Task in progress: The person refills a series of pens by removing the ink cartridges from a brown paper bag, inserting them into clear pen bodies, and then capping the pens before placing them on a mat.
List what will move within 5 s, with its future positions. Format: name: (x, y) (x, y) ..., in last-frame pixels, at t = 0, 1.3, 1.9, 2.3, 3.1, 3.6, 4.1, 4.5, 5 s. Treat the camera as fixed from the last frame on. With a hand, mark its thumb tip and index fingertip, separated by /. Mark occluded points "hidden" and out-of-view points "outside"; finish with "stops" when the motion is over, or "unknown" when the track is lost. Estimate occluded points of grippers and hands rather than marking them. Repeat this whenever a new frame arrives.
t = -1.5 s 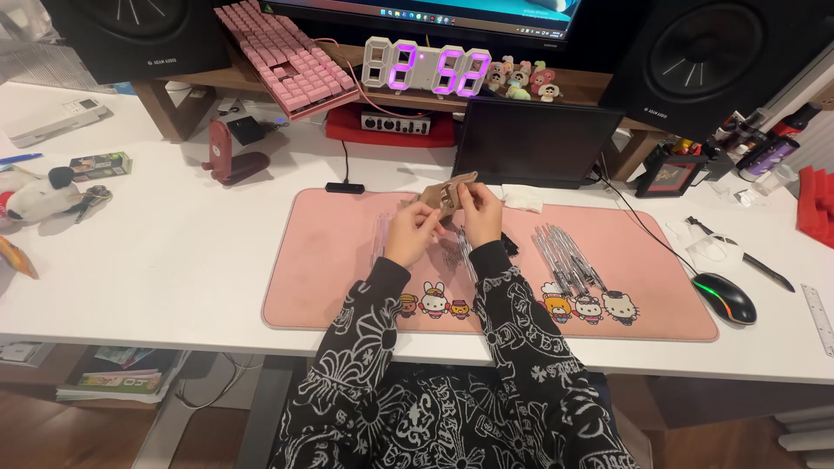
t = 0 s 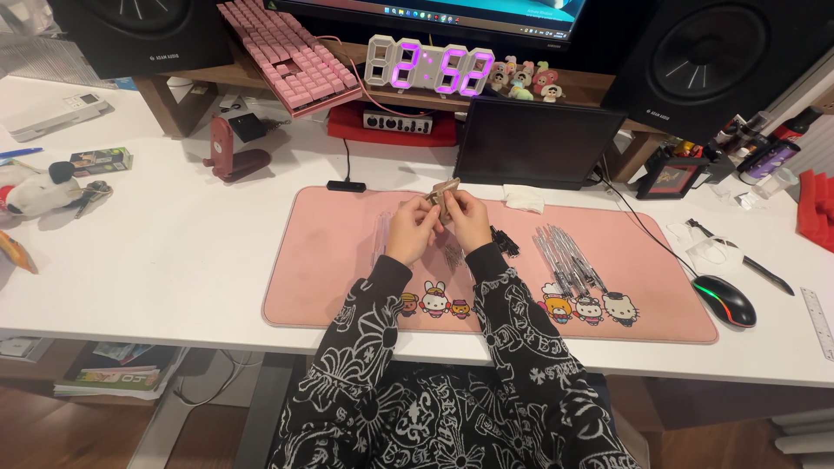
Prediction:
clear pen barrel: (431, 205) (419, 183) (418, 182) (420, 183) (421, 183) (421, 182) (410, 179) (436, 197) (434, 194)
left hand: (438, 206)/(437, 214) (413, 190)/(419, 197) (413, 190)/(419, 196) (413, 191)/(420, 196) (414, 191)/(421, 198) (414, 192)/(419, 199) (413, 190)/(420, 189) (449, 215)/(446, 219) (447, 213)/(444, 215)
right hand: (445, 192)/(441, 197) (455, 190)/(455, 184) (459, 200)/(461, 194) (449, 241)/(450, 238) (455, 270)/(461, 271) (456, 268)/(460, 260) (459, 236)/(463, 234) (450, 229)/(456, 227) (445, 230)/(448, 218)

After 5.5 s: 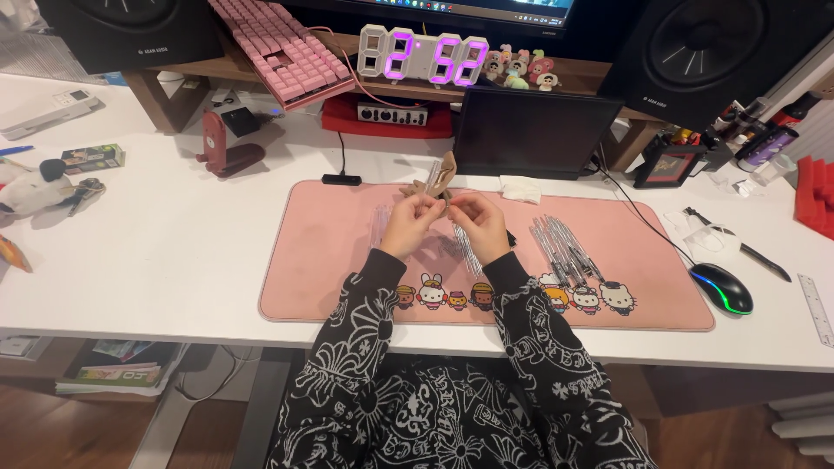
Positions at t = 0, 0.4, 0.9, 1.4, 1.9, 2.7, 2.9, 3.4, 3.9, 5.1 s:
left hand: (444, 202)/(442, 208) (450, 206)/(449, 213) (433, 202)/(433, 176) (437, 199)/(452, 193) (425, 184)/(442, 187) stops
right hand: (449, 209)/(451, 197) (451, 206)/(455, 197) (475, 193)/(479, 187) (487, 190)/(490, 184) (488, 189)/(491, 184) (481, 191)/(484, 186) (483, 191)/(486, 186) (480, 191)/(483, 187) (475, 193)/(478, 188) (475, 196)/(474, 195)

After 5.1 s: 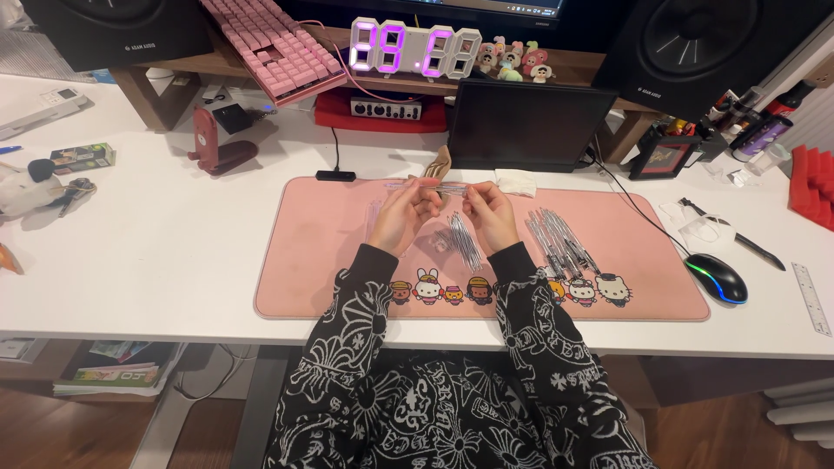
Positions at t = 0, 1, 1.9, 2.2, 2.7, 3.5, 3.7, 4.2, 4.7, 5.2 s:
clear pen barrel: (435, 188) (441, 189) (450, 190) (469, 193) (472, 203) (472, 194) hidden hidden hidden hidden
left hand: (417, 181)/(438, 181) (418, 182)/(440, 181) (432, 188)/(446, 184) (445, 206)/(449, 195) (460, 224)/(463, 216) (453, 224)/(451, 215) (456, 249)/(457, 240) (463, 285)/(461, 273) (458, 289)/(457, 273) (460, 282)/(457, 268)
right hand: (469, 190)/(468, 189) (470, 191)/(469, 190) (481, 188)/(467, 183) (502, 178)/(485, 179) (489, 183)/(473, 188) (482, 186)/(469, 186) (496, 189)/(496, 189) (472, 225)/(474, 222) stops

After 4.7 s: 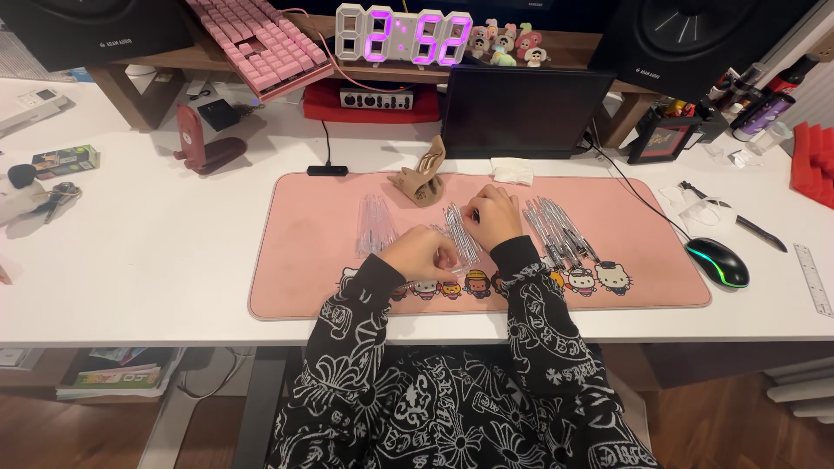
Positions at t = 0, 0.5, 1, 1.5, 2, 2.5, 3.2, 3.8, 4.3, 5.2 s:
brown paper bag: (421, 180) (421, 180) (421, 180) (421, 180) (421, 180) (418, 175) (401, 162) (406, 165) (426, 164) (427, 170)
thin ink refill: hidden hidden (451, 235) (439, 200) (397, 163) (391, 153) (401, 154) (415, 171) (421, 177) (423, 183)
left hand: (456, 283)/(455, 267) (458, 276)/(455, 261) (455, 240)/(450, 239) (452, 212)/(454, 211) (400, 171)/(406, 176) (392, 170)/(398, 174) (403, 174)/(409, 182) (423, 184)/(427, 189) stops
right hand: (466, 220)/(471, 218) (467, 216)/(473, 216) (466, 207)/(471, 206) (448, 189)/(444, 192) (476, 166)/(471, 172) (435, 153)/(455, 155) (430, 172)/(431, 163) (423, 170)/(422, 170) (426, 167)/(428, 167) (433, 165)/(430, 170)

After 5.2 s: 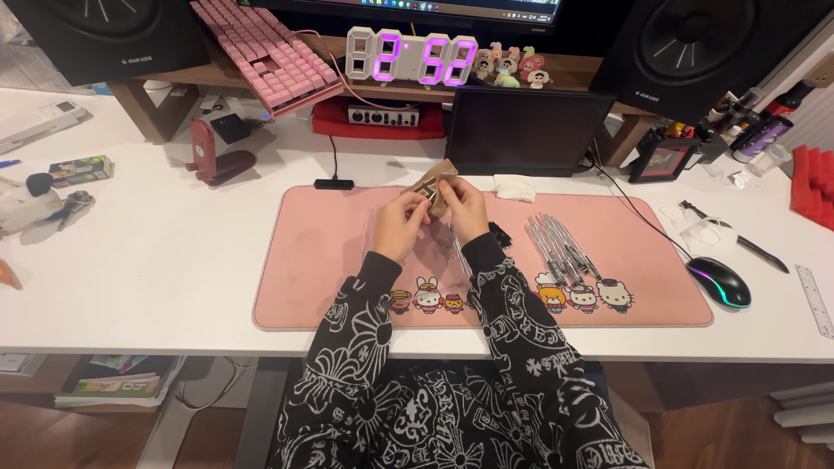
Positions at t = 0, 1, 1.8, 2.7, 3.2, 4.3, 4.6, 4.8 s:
brown paper bag: (435, 186) (434, 188) (445, 186) (436, 189) (425, 200) (431, 191) stops
left hand: (427, 205)/(431, 207) (428, 204)/(430, 208) (424, 206)/(429, 209) (421, 198)/(423, 200) (402, 180)/(402, 178) (420, 196)/(422, 193) (427, 203)/(428, 202) (426, 205)/(428, 202)
right hand: (439, 180)/(436, 186) (437, 184)/(433, 187) (458, 170)/(454, 171) (444, 177)/(440, 178) (432, 185)/(432, 188) stops

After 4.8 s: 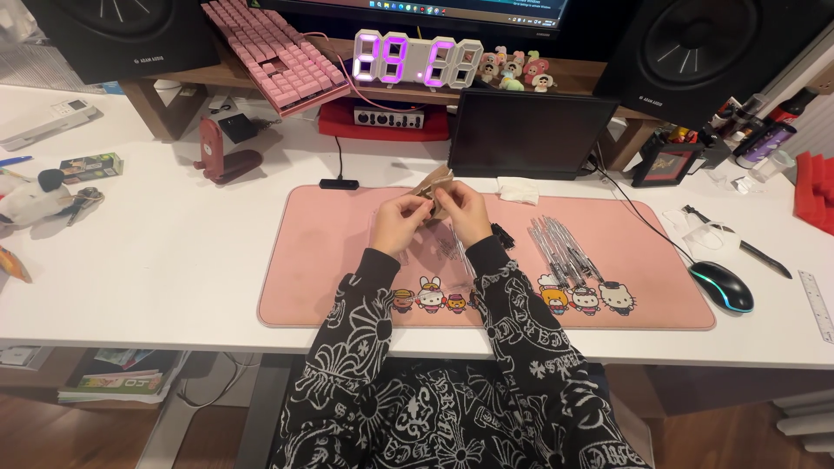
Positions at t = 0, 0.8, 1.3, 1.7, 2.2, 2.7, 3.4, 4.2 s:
thin ink refill: (437, 186) (429, 185) (436, 185) (440, 185) (431, 193) (419, 186) (406, 181) (419, 189)
left hand: (429, 206)/(431, 203) (422, 199)/(422, 196) (434, 205)/(430, 202) (435, 211)/(435, 207) (423, 197)/(419, 188) (418, 188)/(415, 185) (403, 182)/(401, 178) (426, 190)/(423, 184)
right hand: (434, 188)/(434, 192) (454, 177)/(453, 176) (429, 189)/(428, 192) (436, 187)/(435, 190) (451, 179)/(449, 183) (438, 184)/(438, 185) (458, 178)/(457, 178) (446, 180)/(445, 180)

